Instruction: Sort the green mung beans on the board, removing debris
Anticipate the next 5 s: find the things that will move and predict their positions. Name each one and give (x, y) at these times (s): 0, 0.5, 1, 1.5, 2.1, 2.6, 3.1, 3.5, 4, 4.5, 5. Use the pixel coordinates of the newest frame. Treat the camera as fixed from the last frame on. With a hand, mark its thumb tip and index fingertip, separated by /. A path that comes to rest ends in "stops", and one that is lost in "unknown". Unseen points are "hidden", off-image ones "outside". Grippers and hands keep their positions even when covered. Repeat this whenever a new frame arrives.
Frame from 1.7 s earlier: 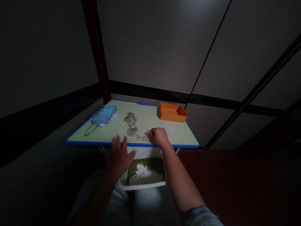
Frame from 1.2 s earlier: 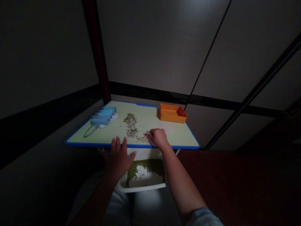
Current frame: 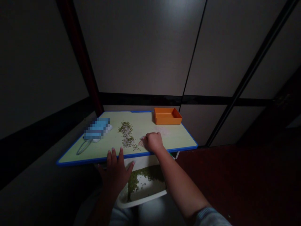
small translucent pink scraper: (142, 143) (151, 138) (144, 141) (153, 136) (135, 149) (143, 142) (151, 138) (147, 143) (145, 148) (146, 143) (142, 142)
right hand: (144, 138)/(147, 140) (152, 134)/(154, 135) (145, 136)/(148, 138) (155, 131)/(158, 134) (135, 144)/(137, 145) (143, 138)/(147, 140) (152, 134)/(154, 136) (148, 139)/(150, 140) (144, 143)/(145, 144) (147, 138)/(149, 140) (143, 139)/(146, 141)

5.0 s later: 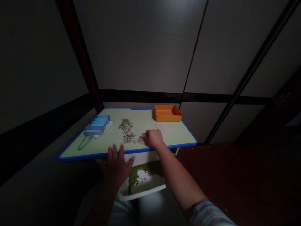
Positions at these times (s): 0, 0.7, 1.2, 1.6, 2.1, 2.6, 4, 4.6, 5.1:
small translucent pink scraper: (142, 139) (151, 136) (148, 135) (148, 139) (152, 136) (148, 137) (147, 133) (146, 139) (152, 134)
right hand: (143, 135)/(146, 137) (154, 131)/(156, 134) (151, 130)/(153, 133) (150, 135)/(153, 137) (153, 131)/(156, 134) (149, 133)/(152, 136) (148, 129)/(151, 131) (147, 134)/(149, 136) (154, 129)/(156, 132)

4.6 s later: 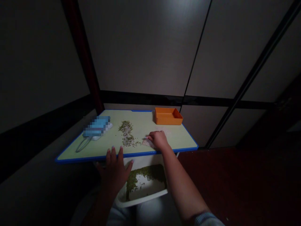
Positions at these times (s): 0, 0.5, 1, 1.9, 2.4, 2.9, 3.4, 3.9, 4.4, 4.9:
small translucent pink scraper: (146, 142) (152, 137) (147, 140) (146, 142) (145, 143) (148, 140) (145, 140) (145, 140) (144, 140) (148, 138)
right hand: (147, 137)/(149, 139) (154, 132)/(156, 135) (149, 136)/(151, 138) (147, 137)/(150, 139) (145, 138)/(148, 141) (149, 136)/(152, 138) (147, 135)/(150, 138) (147, 136)/(149, 139) (146, 136)/(149, 139) (149, 133)/(153, 136)

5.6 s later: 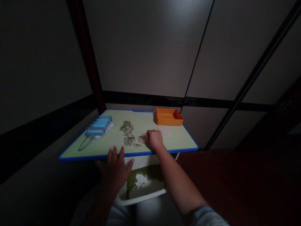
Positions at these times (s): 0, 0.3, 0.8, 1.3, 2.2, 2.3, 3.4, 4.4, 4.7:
small translucent pink scraper: (142, 139) (144, 139) (144, 143) (146, 142) (149, 139) (152, 143) (149, 141) stops
right hand: (144, 135)/(147, 137) (147, 135)/(149, 137) (145, 138)/(148, 141) (148, 137)/(150, 140) (149, 132)/(152, 129) (147, 135)/(151, 125) (150, 137)/(153, 140) (147, 141)/(149, 142) (148, 139)/(150, 141)

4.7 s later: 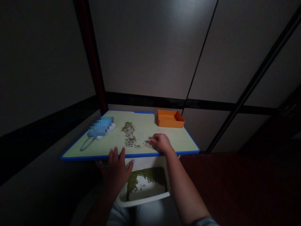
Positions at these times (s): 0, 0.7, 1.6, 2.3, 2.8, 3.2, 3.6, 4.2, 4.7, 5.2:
small translucent pink scraper: (148, 144) (148, 143) (157, 137) (145, 141) (145, 145) (145, 144) (143, 145) (143, 150) (144, 150) (145, 144)
right hand: (149, 140)/(152, 142) (150, 139)/(152, 141) (157, 134)/(161, 136) (145, 137)/(148, 139) (146, 141)/(147, 141) (144, 140)/(146, 141) (143, 141)/(145, 141) (143, 145)/(145, 146) (143, 145)/(144, 147) (145, 141)/(147, 142)

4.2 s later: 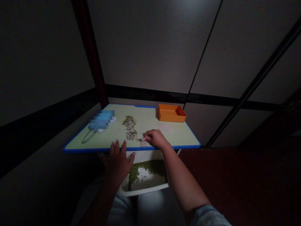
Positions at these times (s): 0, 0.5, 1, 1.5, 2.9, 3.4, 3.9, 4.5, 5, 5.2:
small translucent pink scraper: (144, 143) (145, 143) (146, 138) (145, 142) (155, 133) (145, 132) (150, 137) (149, 136) (149, 138) (151, 137)
right hand: (143, 139)/(145, 139) (144, 139)/(145, 141) (146, 135)/(148, 135) (144, 138)/(143, 139) (155, 130)/(159, 133) (148, 129)/(150, 131) (151, 133)/(153, 135) (150, 132)/(152, 134) (150, 134)/(152, 136) (152, 133)/(155, 136)

